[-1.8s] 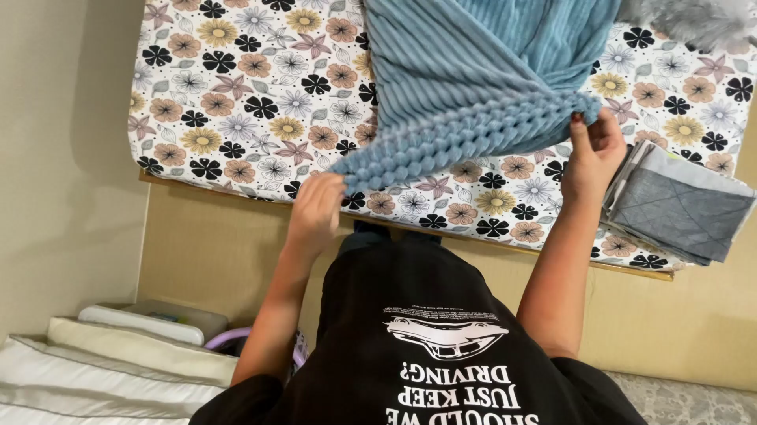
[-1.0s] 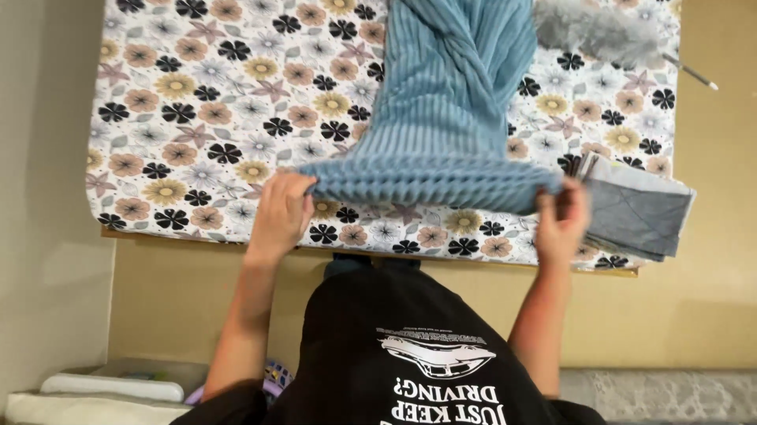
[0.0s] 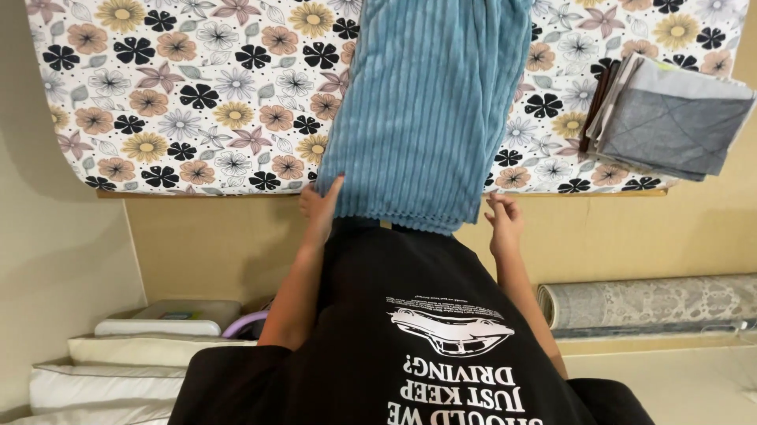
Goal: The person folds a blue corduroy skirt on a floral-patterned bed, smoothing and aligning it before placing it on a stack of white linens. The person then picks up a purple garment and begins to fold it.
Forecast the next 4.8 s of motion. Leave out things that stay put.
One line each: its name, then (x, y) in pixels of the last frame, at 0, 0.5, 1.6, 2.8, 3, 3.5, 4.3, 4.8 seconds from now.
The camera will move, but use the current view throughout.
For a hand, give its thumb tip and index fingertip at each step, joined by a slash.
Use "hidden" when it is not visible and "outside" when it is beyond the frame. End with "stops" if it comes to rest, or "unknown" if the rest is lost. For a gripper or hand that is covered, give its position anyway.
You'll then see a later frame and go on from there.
blue ribbed corduroy fabric: (426, 94) (423, 114) (422, 126) (337, 119) (336, 111) (341, 106) (411, 121) (401, 105)
left hand: (337, 182)/(308, 188) (341, 191)/(332, 188) (395, 175)/(391, 168) (81, 141)/(96, 132) (65, 135)/(76, 134) (105, 155)/(107, 156) (361, 181)/(365, 164) (358, 184)/(358, 171)
right hand: (492, 200)/(495, 196) (459, 197)/(464, 206) (465, 193)/(461, 187) (432, 230)/(431, 232) (430, 230)/(437, 235) (432, 209)/(409, 207) (445, 217)/(456, 215) (412, 195)/(406, 188)

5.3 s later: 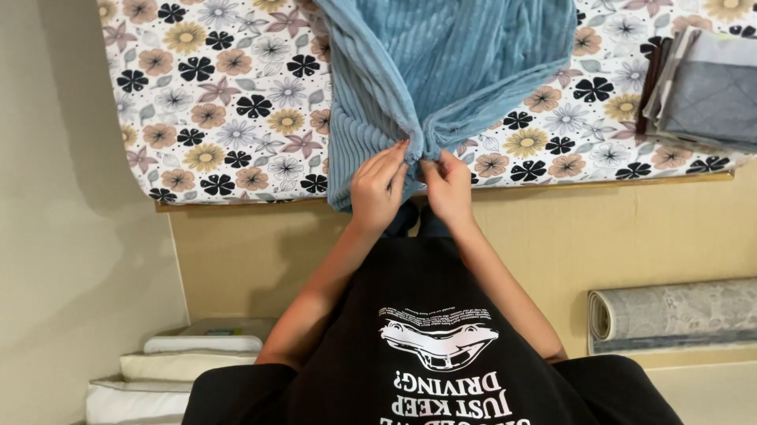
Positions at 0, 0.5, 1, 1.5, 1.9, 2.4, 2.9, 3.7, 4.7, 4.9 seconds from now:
blue ribbed corduroy fabric: (438, 65) (431, 67) (434, 53) (447, 22) (463, 19) outside (433, 39) (422, 72) (426, 58) (426, 53)
left hand: (403, 164)/(403, 147) (411, 179)/(416, 155) (422, 179)/(398, 154) (427, 161)/(406, 140) (404, 178)/(390, 155) outside (345, 200)/(349, 190) (340, 217)/(345, 207) (355, 150)/(349, 154) (351, 155)/(338, 161)
right hand: (424, 160)/(416, 158) (420, 152)/(418, 160) (447, 100)/(440, 106) (481, 71)/(470, 79) (557, 51)/(544, 52) outside (504, 190)/(504, 194) (494, 204)/(495, 210) (497, 154)/(497, 160) (496, 166)/(493, 171)

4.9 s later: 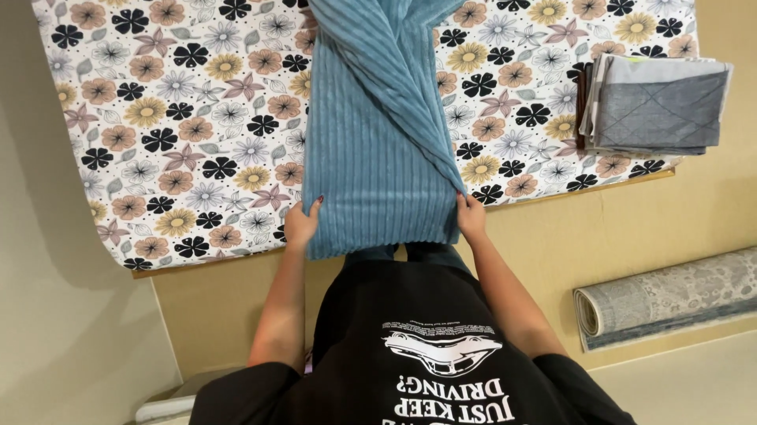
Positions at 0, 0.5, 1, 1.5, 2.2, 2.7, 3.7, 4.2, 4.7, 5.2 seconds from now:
blue ribbed corduroy fabric: (378, 100) (376, 103) (380, 94) (376, 104) (379, 77) (384, 43) (363, 40) outside (369, 7) (348, 19)
left hand: (321, 201)/(310, 207) (338, 229)/(325, 220) (341, 227)/(325, 230) (338, 210)/(316, 202) (332, 149)/(318, 157) (347, 21)/(337, 22) (244, 34)/(253, 19) outside outside outside
right hand: (459, 194)/(457, 197) (435, 169)/(453, 154) (465, 158)/(460, 164) (453, 163)/(457, 157) (446, 115)/(445, 113) (375, 119)/(380, 114) (439, 67)/(447, 65) (391, 15)/outside (379, 68)/(361, 47) (404, 36)/(434, 21)

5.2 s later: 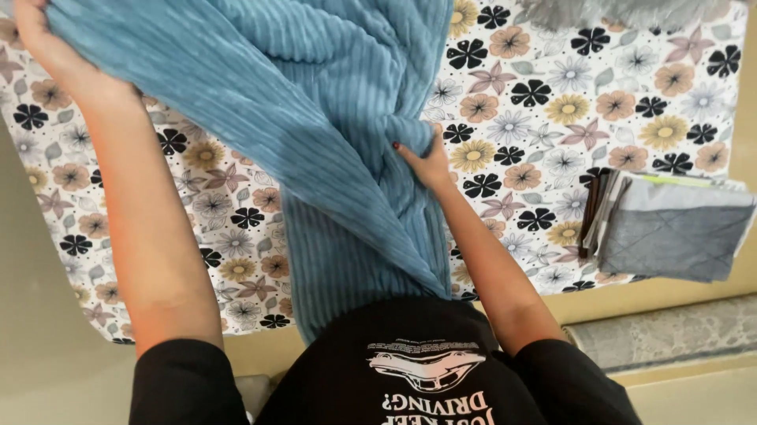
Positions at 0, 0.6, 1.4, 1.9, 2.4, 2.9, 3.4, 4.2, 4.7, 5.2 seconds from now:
blue ribbed corduroy fabric: (337, 136) (352, 142) (358, 141) (342, 132) (299, 55) (326, 84) (329, 88) (334, 93) (375, 81) (371, 91)
left hand: (29, 5)/outside outside (282, 78)/(273, 65) (228, 76)/(223, 59) outside outside unknown
right hand: (400, 144)/(436, 124) (454, 157)/(480, 139) (372, 51)/(388, 3) outside outside (389, 135)/(402, 107) (419, 87)/(417, 75) (340, 149)/(333, 109) (457, 84)/(453, 66) outside

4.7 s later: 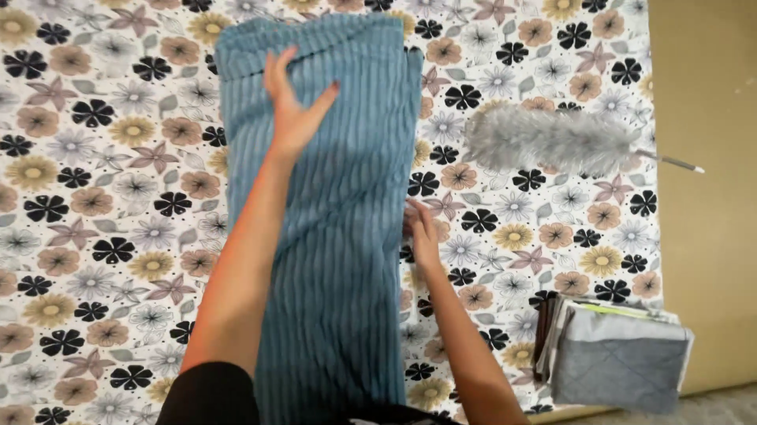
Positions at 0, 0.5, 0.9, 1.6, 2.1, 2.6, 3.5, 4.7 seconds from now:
blue ribbed corduroy fabric: (331, 224) (331, 220) (314, 227) (305, 231) (295, 223) (305, 190) (298, 200) (299, 205)
left hand: (330, 88)/(291, 52) (268, 79)/(238, 31) (257, 110)/(270, 94) (220, 115)/(274, 101) (198, 112)/(214, 98) (219, 86)/(234, 38) (192, 95)/(192, 67) (166, 42)/(171, 45)
right hand: (413, 216)/(411, 198) (389, 110)/(419, 101) (363, 131)/(376, 111) (293, 270)/(275, 258) (296, 211)/(315, 199) (385, 78)/(393, 62) (357, 152)/(361, 142) (322, 241)/(322, 219)

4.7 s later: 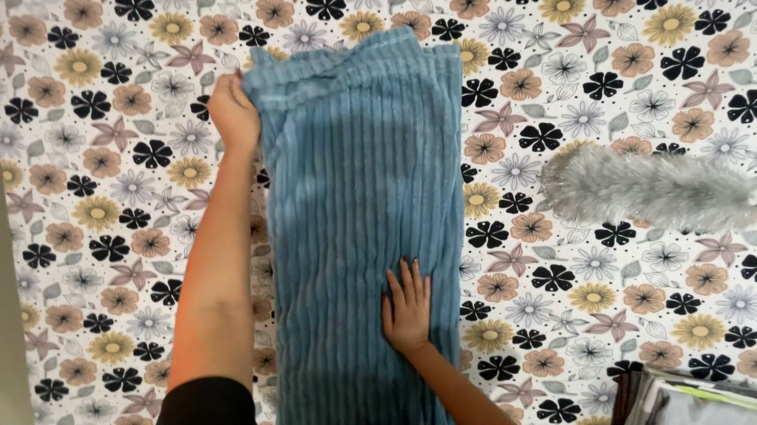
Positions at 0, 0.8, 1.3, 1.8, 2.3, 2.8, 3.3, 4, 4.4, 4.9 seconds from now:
blue ribbed corduroy fabric: (364, 254) (364, 254) (364, 244) (368, 233) (378, 253) (372, 302) (374, 333) (373, 372) (372, 368) outside
left hand: (233, 77)/(237, 79) (285, 131)/(262, 108) (235, 64)/(235, 55) (333, 79)/(334, 52) (379, 96)/(375, 56) (322, 407)/(285, 390) outside/(298, 421) outside outside outside
right hand: (388, 295)/(389, 271) (392, 299)/(392, 276) (395, 298)/(395, 276) (395, 301)/(394, 276) (395, 300)/(396, 276) (441, 360)/(470, 332) outside outside outside outside

